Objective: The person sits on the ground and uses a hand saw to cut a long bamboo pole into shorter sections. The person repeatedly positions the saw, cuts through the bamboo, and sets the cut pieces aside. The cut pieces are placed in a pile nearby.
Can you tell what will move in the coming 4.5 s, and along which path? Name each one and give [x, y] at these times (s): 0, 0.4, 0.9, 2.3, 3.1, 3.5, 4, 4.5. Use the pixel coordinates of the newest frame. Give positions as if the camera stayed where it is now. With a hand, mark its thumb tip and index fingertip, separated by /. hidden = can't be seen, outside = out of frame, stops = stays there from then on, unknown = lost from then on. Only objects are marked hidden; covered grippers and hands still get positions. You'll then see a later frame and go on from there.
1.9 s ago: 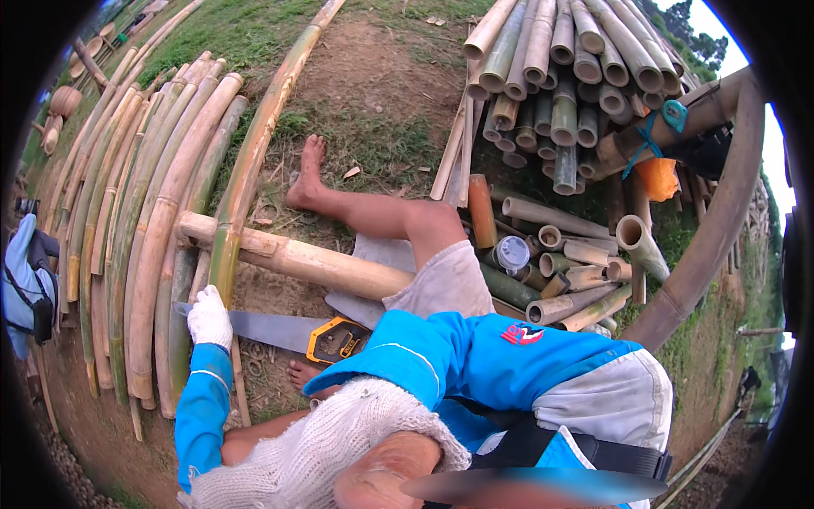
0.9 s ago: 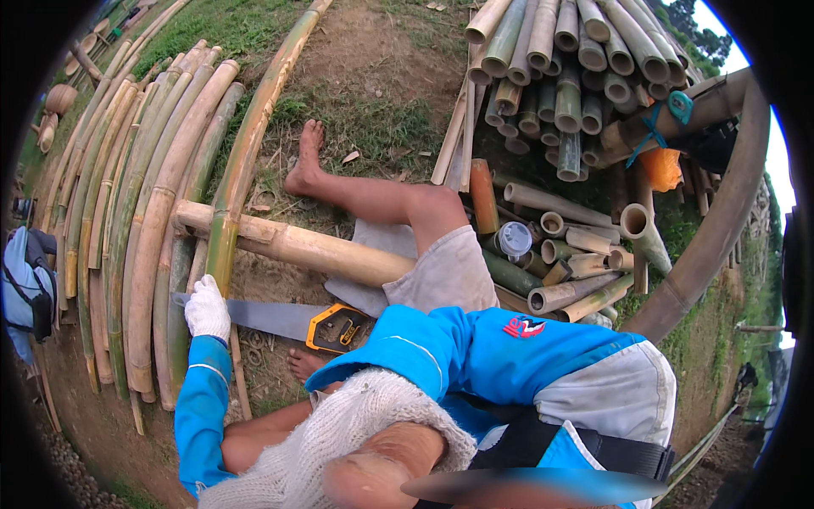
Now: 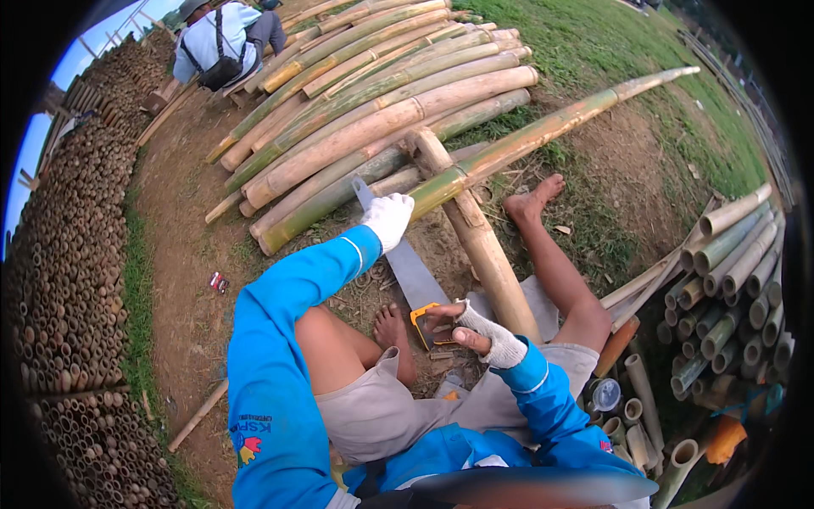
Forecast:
long green bamboo pole: [541, 132] [530, 137] [544, 130] [573, 117] [563, 114] [537, 124] [515, 144] [519, 147]
left hand: [399, 216]/[400, 204] [408, 219]/[410, 198] [426, 219]/[432, 175] [420, 224]/[417, 171] [373, 234]/[369, 200] [290, 289]/[284, 255] [367, 241]/[357, 189] [426, 224]/[410, 176]
right hand: [454, 333]/[426, 316] [434, 377]/[438, 366] [439, 381]/[439, 367] [427, 374]/[423, 353] [434, 375]/[431, 357] [425, 379]/[422, 361] [435, 319]/[435, 297] [478, 254]/[498, 239]

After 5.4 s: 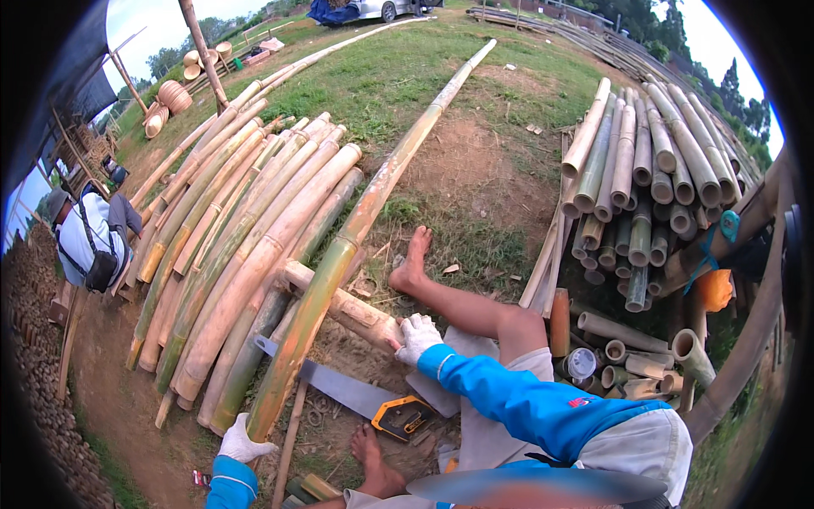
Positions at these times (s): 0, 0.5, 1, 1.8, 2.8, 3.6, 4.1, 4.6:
long green bamboo pole: [354, 232] [348, 271] [356, 253] [341, 278] [349, 271] [305, 364] [307, 355] [307, 355]
thin tan bamboo stick: [287, 452] [287, 452] [287, 452] [287, 452] [287, 452] [287, 452] [287, 452] outside
left hand: [276, 448]/[252, 418] [299, 386]/[265, 346] [331, 350]/[306, 328] [273, 485]/[252, 459] [325, 363]/[300, 339] [285, 465]/[254, 432] [315, 447]/[294, 435] [281, 445]/[283, 448]
right hand: [389, 343]/[400, 321] [391, 341]/[401, 320] [393, 339]/[404, 317] [389, 346]/[400, 324] [391, 342]/[401, 319] [400, 335]/[408, 312] [402, 318]/[409, 297] [402, 371]/[391, 352]

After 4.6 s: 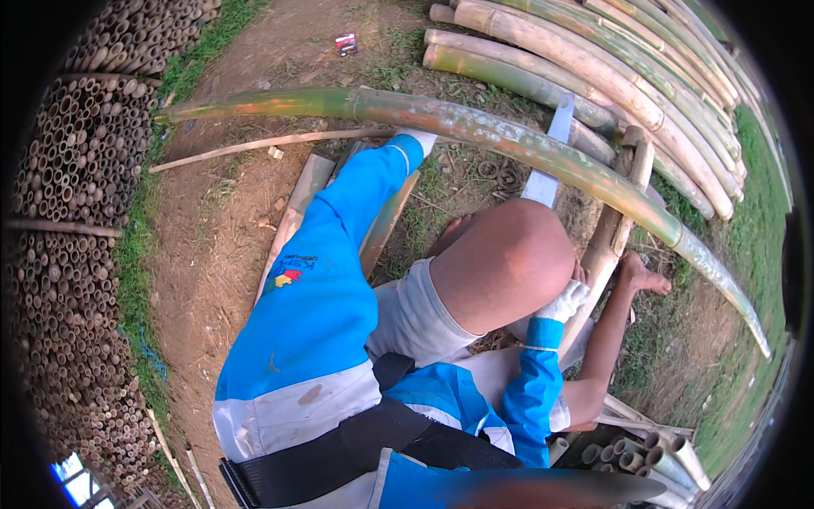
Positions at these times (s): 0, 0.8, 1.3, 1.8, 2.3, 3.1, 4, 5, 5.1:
hand saw with yellow and black handle: [542, 182] [505, 176] [546, 215] [585, 273] stops
thin tan bamboo stick: [312, 136] [358, 143] [350, 142] [354, 146] [284, 185] [347, 131] [394, 135] [395, 122] [392, 122]
left hand: [434, 129]/[428, 129] [405, 147]/[411, 131] [386, 141]/[393, 126] [402, 150]/[417, 136] [421, 196]/[432, 177] [436, 153]/[462, 125] [424, 144]/[448, 114] [432, 131]/[453, 105] [435, 133]/[457, 107]
right hand: [555, 273]/[576, 263] [501, 249]/[506, 248] [516, 257]/[525, 253] [512, 214]/[531, 194] [514, 213]/[516, 201] [571, 210]/[576, 184] [554, 185]/[560, 161] [559, 174]/[562, 159] [556, 174]/[560, 158]

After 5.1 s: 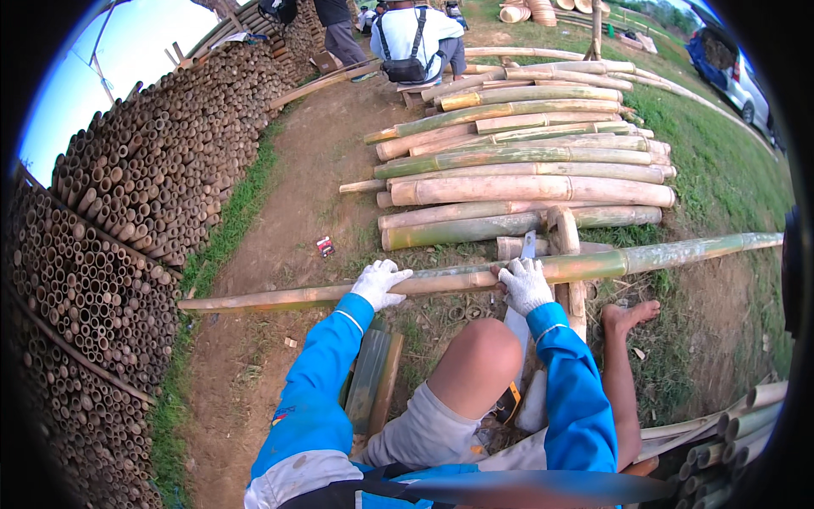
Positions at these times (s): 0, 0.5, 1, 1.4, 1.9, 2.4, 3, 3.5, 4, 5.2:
long green bamboo pole: [490, 271] [490, 271] [550, 270] [552, 270] [531, 269] [532, 270] [525, 269] [535, 268] [514, 272] [541, 268]
hand saw with yellow and black handle: [516, 333] [516, 333] [516, 341] [516, 341] [580, 386] [616, 344] [582, 306] [571, 315] [522, 329] [544, 319]
thin tan bamboo stick: [343, 293] [371, 289] [409, 280] [386, 279] [359, 283] [355, 285] [358, 285] [367, 281] [336, 287] [362, 283]
left hand: [401, 299]/[411, 273] [471, 296]/[473, 258] [509, 294]/[519, 250] [480, 292]/[491, 254] [454, 293]/[466, 256] [453, 294]/[463, 255] [451, 295]/[459, 257] [454, 294]/[460, 258] [463, 293]/[468, 263] [459, 294]/[460, 257]
right hand: [501, 287]/[498, 274] [503, 324]/[502, 298] [475, 417]/[483, 401] [471, 418]/[480, 395] [547, 476]/[565, 447] [570, 431]/[576, 416] [518, 372]/[531, 346] [504, 373]/[518, 349] [510, 384]/[520, 363] [484, 383]/[497, 363]

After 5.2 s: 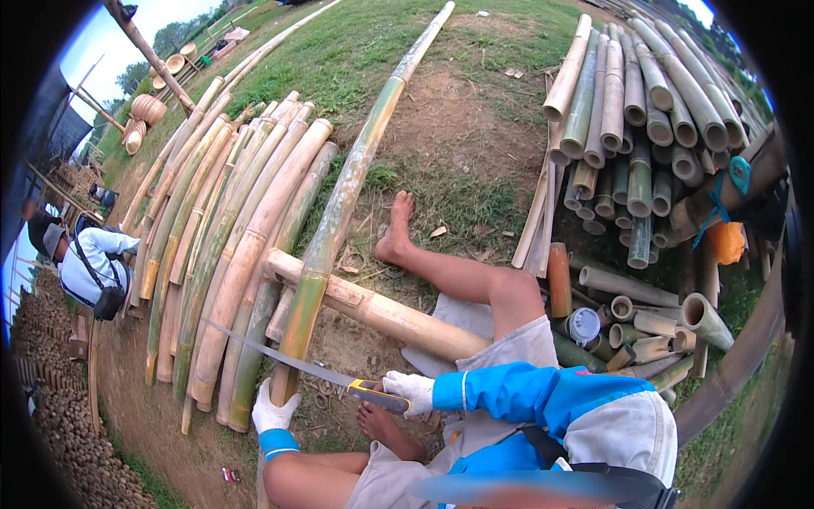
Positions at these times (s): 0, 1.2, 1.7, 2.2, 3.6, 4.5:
long green bamboo pole: [305, 312] [300, 322] [296, 337] [294, 350] [292, 355] [296, 344]
hand saw with yellow and black handle: [324, 373] [328, 374] [350, 313] [357, 311] [352, 301] [359, 320]
thin tan bamboo stick: [262, 477] [260, 491] [262, 476] [258, 491] outside [253, 500]
left hand: [299, 399]/[268, 380] [297, 396]/[269, 378] [294, 389]/[270, 376] [295, 385]/[273, 375] [280, 374]/[262, 361] [286, 383]/[266, 370]
right hand: [388, 415]/[375, 395] [396, 414]/[380, 394] [405, 357]/[401, 344] [406, 358]/[402, 343] [409, 351]/[400, 343] [405, 371]/[396, 353]

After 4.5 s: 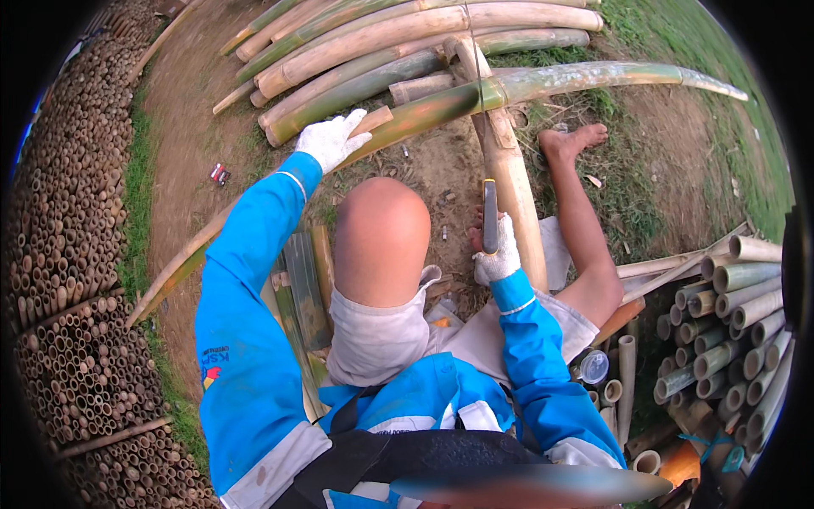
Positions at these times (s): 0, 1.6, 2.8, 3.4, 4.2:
long green bamboo pole: [413, 118] [422, 115] [403, 122] [392, 126] [396, 124]
hand saw with yellow and black handle: [486, 159] [426, 189] [426, 168] [437, 179] [399, 121]
thin tan bamboo stick: [229, 214] [261, 187] [245, 277] stops
left hand: [368, 137]/[360, 112] [378, 153]/[370, 116] [379, 147]/[371, 118] stops
right hand: [470, 234]/[481, 214] [443, 263]/[444, 249] [452, 236]/[457, 202] [459, 248]/[468, 216] [426, 196]/[434, 160]

